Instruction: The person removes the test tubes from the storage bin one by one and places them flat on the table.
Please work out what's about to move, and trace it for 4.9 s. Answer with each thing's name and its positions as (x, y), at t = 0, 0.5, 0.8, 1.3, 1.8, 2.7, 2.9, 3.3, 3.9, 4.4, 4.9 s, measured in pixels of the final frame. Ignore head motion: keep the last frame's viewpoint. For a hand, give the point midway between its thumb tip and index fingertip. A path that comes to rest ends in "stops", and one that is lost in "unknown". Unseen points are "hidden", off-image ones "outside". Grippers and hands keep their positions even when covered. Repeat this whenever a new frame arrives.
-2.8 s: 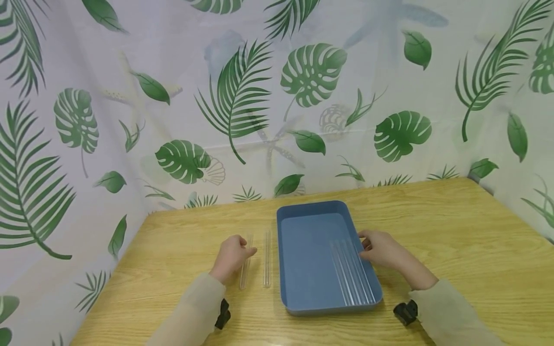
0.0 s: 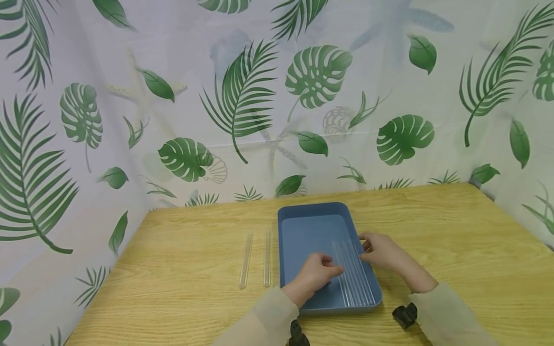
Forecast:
clear glass test tube: (338, 274) (338, 274) (339, 272) (341, 272) (337, 264) (321, 247) (306, 244) (276, 248) (234, 250) (220, 255) (223, 257)
left hand: (342, 256) (341, 257) (342, 260) (344, 261) (342, 252) (327, 238) (313, 234) (285, 234) (248, 239) (235, 244) (237, 245)

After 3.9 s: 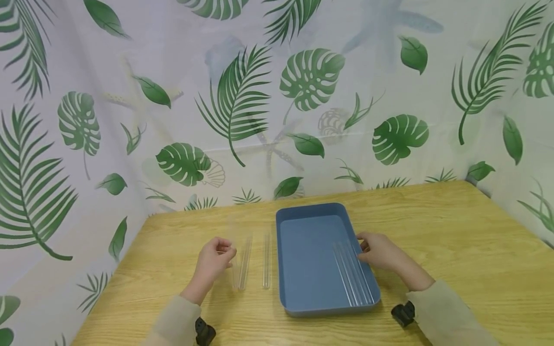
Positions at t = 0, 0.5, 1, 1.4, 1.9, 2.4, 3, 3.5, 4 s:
clear glass test tube: (233, 253) (219, 257) (222, 259) stops
left hand: (246, 241) (234, 246) (236, 247) (238, 249) (238, 252) stops

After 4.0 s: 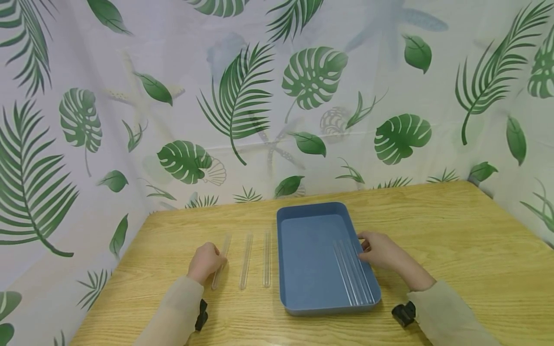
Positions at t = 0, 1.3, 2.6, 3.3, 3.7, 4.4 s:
left hand: (235, 252) (232, 246) (275, 239) (310, 246) (331, 256) (345, 261)

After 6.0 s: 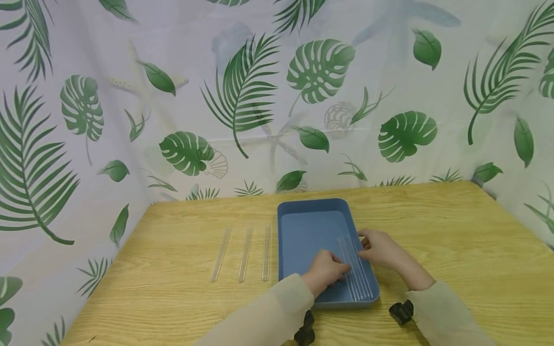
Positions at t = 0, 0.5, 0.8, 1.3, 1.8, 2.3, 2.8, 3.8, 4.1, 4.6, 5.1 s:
clear glass test tube: (348, 268) (347, 268) (345, 267) (341, 264) (339, 258) (337, 255) (329, 248) (293, 239) (283, 237) (264, 238) (241, 239)
left hand: (351, 263) (350, 265) (350, 260) (345, 257) (344, 251) (343, 247) (335, 239) (303, 228) (293, 227) (275, 227) (255, 228)

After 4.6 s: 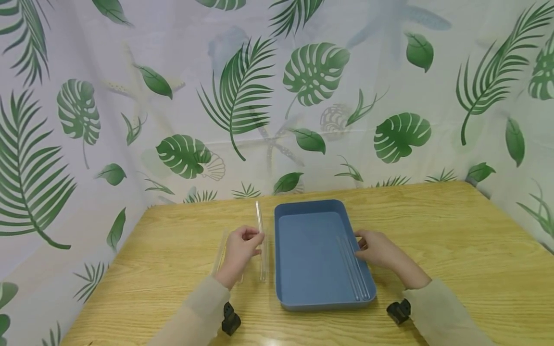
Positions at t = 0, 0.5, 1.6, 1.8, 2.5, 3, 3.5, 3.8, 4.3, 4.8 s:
clear glass test tube: (261, 239) (239, 241) (208, 247) (205, 250) (197, 255) (196, 256) stops
left hand: (272, 228) (253, 229) (224, 239) (221, 241) (213, 248) (212, 250) (212, 249) (212, 250) (208, 251) (206, 251)

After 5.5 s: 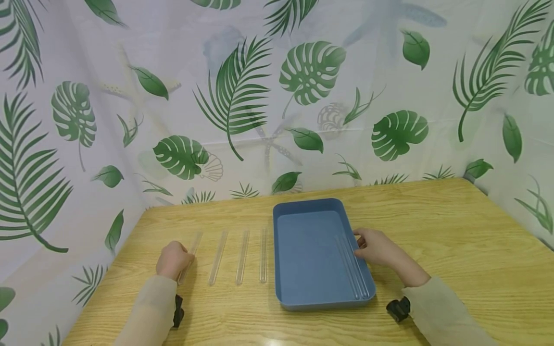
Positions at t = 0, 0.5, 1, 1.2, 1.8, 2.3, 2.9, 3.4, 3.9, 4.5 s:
left hand: (206, 253) (203, 246) (217, 240) (227, 237) (265, 237) (287, 237) (305, 238) (321, 244) (342, 254) (348, 255)

